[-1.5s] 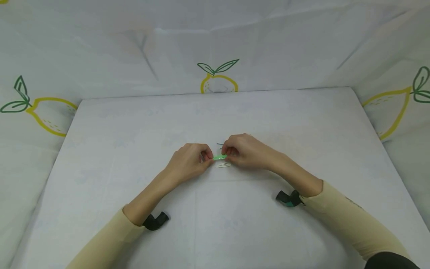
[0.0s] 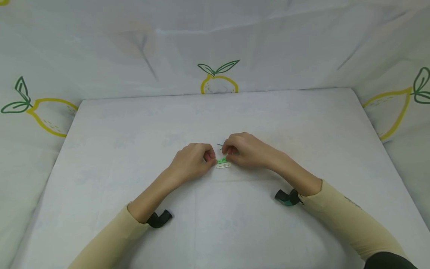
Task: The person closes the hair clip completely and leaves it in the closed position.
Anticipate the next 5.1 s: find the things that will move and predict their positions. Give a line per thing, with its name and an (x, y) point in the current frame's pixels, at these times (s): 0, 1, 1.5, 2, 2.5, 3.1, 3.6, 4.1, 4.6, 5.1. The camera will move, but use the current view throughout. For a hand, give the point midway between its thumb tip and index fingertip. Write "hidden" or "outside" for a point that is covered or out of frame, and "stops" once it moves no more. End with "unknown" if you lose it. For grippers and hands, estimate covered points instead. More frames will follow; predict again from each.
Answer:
left hand: (219, 162) (221, 150) (224, 148) (223, 148) (223, 145) (222, 144) stops
right hand: (232, 156) (231, 145) (234, 146) (235, 145) (235, 141) (232, 140) (231, 140) (230, 141) stops

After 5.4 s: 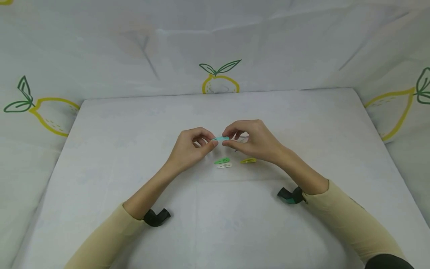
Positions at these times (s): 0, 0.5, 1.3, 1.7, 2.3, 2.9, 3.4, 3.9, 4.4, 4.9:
light blue hair clip: (222, 139) (222, 139) (222, 141) (223, 140) (219, 145) (219, 149) (219, 151) stops
left hand: (220, 143) (220, 144) (221, 145) (220, 144) (216, 149) (215, 153) (216, 155) stops
right hand: (229, 143) (229, 142) (232, 143) (232, 143) (229, 147) (230, 149) (229, 152) stops

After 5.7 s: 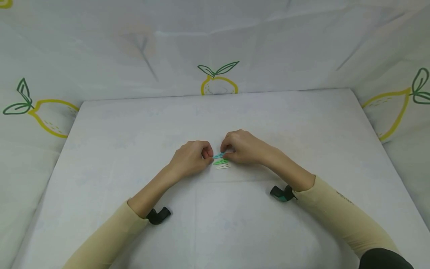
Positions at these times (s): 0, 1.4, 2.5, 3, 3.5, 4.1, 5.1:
purple hair clip: (238, 149) (238, 149) (238, 149) (241, 149) (241, 149) (239, 147) (239, 139)
left hand: (216, 160) (226, 156) (236, 152) (240, 150) (239, 151) (238, 150) (237, 143)
right hand: (229, 156) (240, 151) (249, 150) (251, 149) (253, 149) (251, 147) (249, 139)

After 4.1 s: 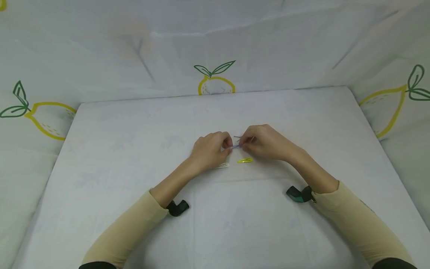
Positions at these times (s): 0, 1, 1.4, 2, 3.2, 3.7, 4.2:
purple hair clip: (236, 146) (235, 139) (236, 140) (235, 139) (238, 138) stops

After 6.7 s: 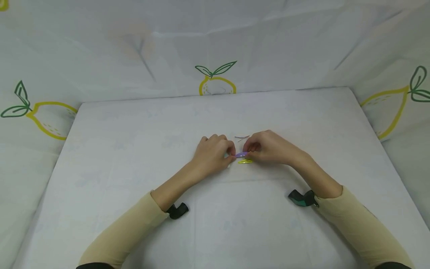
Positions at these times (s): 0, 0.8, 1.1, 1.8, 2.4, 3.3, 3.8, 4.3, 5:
left hand: (238, 158) (238, 158) (238, 158) (239, 151) (242, 140) (243, 142) (242, 141) stops
right hand: (251, 156) (252, 156) (251, 155) (252, 149) (252, 138) (255, 139) (253, 139) (250, 137) (248, 138)

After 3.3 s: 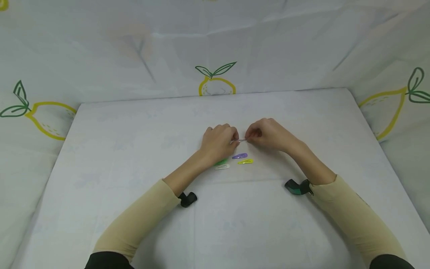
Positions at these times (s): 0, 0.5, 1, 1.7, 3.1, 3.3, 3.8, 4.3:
pink hair clip: (241, 140) (241, 139) (240, 136) (238, 136) (236, 139) (237, 140) (236, 143) (235, 147)
left hand: (243, 142) (241, 141) (239, 139) (239, 141) (236, 143) (237, 144) (236, 146) (234, 150)
right hand: (255, 139) (253, 139) (250, 137) (248, 138) (246, 141) (247, 142) (248, 145) (247, 150)

